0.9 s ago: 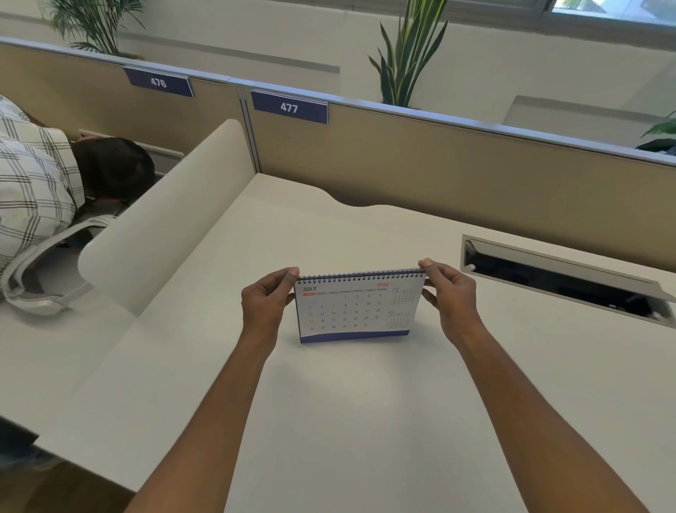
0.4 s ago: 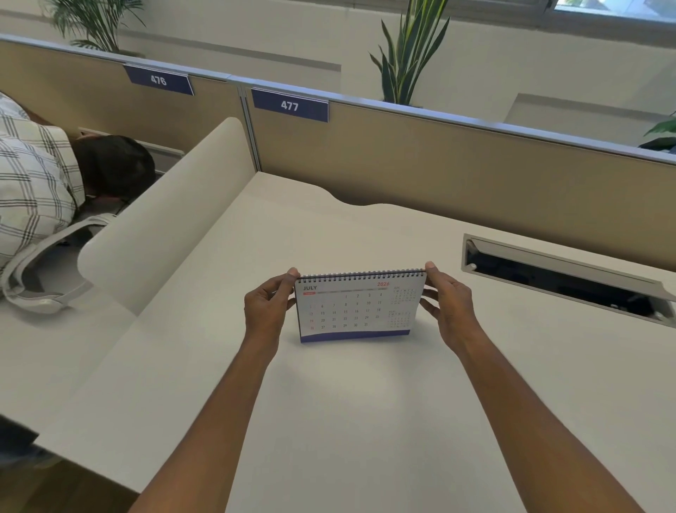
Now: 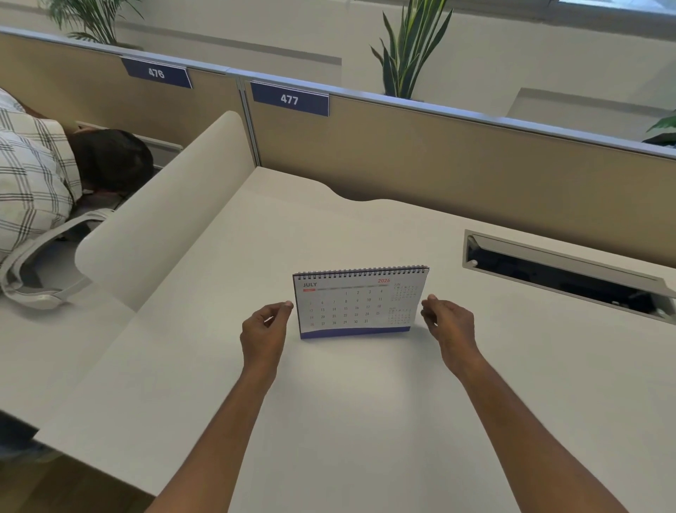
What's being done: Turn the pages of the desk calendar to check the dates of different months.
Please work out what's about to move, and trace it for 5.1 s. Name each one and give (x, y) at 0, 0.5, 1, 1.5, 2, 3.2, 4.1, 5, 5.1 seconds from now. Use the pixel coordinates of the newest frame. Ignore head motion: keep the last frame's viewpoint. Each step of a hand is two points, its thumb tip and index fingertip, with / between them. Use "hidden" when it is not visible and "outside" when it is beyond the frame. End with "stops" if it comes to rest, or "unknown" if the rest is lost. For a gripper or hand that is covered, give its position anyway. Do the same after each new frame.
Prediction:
left hand: (287, 303)/(290, 307) (304, 333)/(298, 323) (309, 338)/(301, 332) (306, 339)/(302, 334) (300, 335)/(301, 332) (297, 273)/(297, 267) (295, 261)/(295, 264) (300, 269)/(301, 276) (299, 267)/(302, 276)
right hand: (429, 298)/(422, 305) (415, 326)/(415, 321) (413, 326)/(418, 322) (414, 328)/(418, 322) (425, 323)/(421, 320) (440, 264)/(435, 259) (423, 253)/(420, 259) (427, 256)/(412, 272) (427, 257)/(410, 275)

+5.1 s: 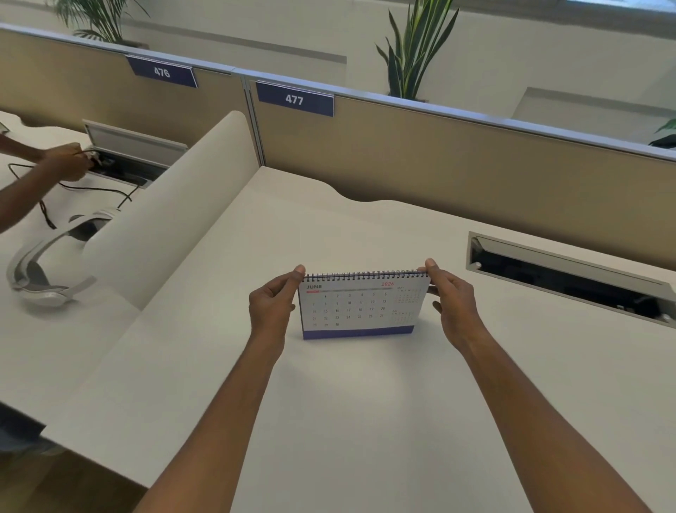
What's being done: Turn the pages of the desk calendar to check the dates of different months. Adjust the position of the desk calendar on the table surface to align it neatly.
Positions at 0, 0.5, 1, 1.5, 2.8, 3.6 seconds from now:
spiral-bound desk calendar: (361, 306) (361, 305) (362, 305) (362, 288) (305, 216) (297, 207)
left hand: (303, 269)/(305, 278) (290, 270)/(309, 278) (291, 301)/(317, 298) (302, 283)/(316, 287) (252, 207)/(262, 212) (273, 243)/(254, 228)
right hand: (430, 260)/(413, 277) (435, 265)/(410, 278) (417, 338)/(404, 305) (409, 328)/(407, 286) (343, 242)/(347, 212) (343, 235)/(335, 208)

